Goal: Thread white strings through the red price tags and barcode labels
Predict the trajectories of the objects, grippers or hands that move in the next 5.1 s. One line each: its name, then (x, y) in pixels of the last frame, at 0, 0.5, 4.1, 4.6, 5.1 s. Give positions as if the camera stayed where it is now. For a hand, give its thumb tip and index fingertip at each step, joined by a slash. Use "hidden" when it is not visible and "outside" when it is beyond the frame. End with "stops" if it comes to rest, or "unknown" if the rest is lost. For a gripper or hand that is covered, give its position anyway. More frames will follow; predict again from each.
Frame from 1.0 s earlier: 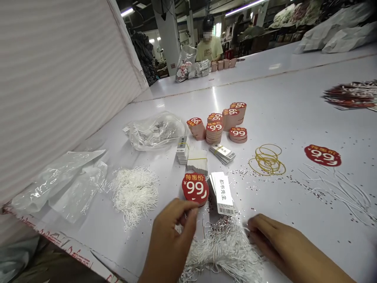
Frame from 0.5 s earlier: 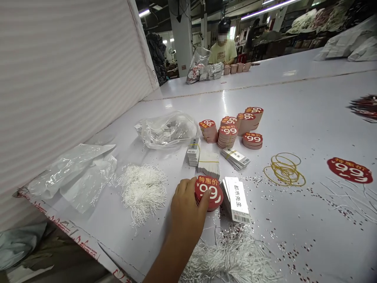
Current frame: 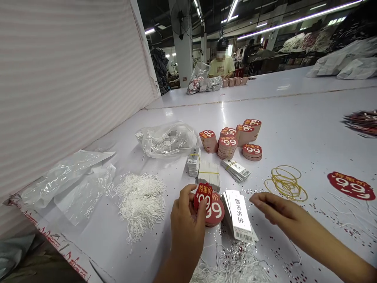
red 99 price tag: (204, 200) (212, 229) hidden hidden hidden
left hand: (201, 198)/(196, 187) (215, 217)/(209, 214) (276, 260)/(285, 263) (205, 203)/(200, 189) (203, 204)/(200, 189)
right hand: (251, 197)/(257, 208) (239, 197)/(258, 212) (301, 279)/outside unknown

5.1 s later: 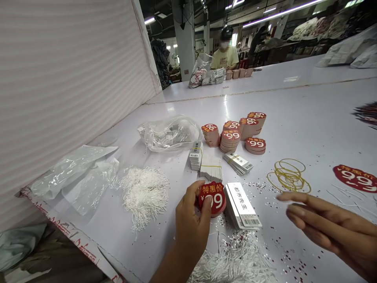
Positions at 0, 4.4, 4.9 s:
red 99 price tag: (212, 198) hidden outside
white barcode label: (243, 204) hidden outside

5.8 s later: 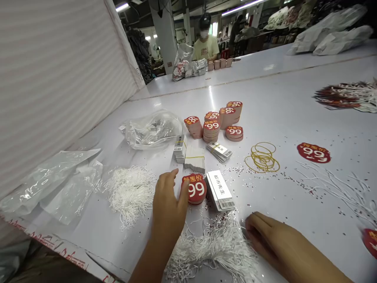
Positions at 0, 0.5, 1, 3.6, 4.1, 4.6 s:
red 99 price tag: (194, 188) (196, 187) (196, 186) hidden (318, 267) hidden
white barcode label: (220, 189) (220, 189) (220, 189) hidden outside hidden
white string: hidden hidden hidden (262, 252) (339, 217) hidden
left hand: (185, 180)/(181, 171) (191, 183)/(187, 172) (188, 183)/(186, 175) (259, 253)/(265, 258) (311, 256)/(312, 249) outside

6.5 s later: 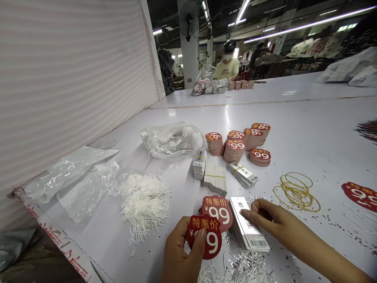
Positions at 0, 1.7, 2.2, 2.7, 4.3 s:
red 99 price tag: (204, 236) hidden hidden outside hidden
white barcode label: (248, 222) hidden hidden outside hidden

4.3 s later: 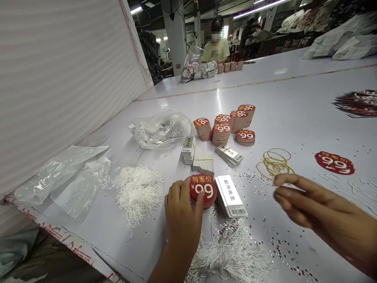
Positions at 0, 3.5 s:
red 99 price tag: (203, 189) outside
white barcode label: (231, 195) outside
left hand: (196, 191)/(191, 179) outside
right hand: (281, 187)/(270, 190) outside

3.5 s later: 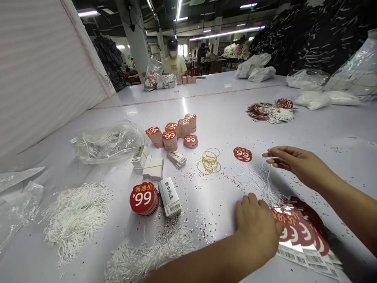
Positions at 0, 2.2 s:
bunch of strung red tags and labels: (300, 232) outside
left hand: (282, 222)/(264, 208) outside

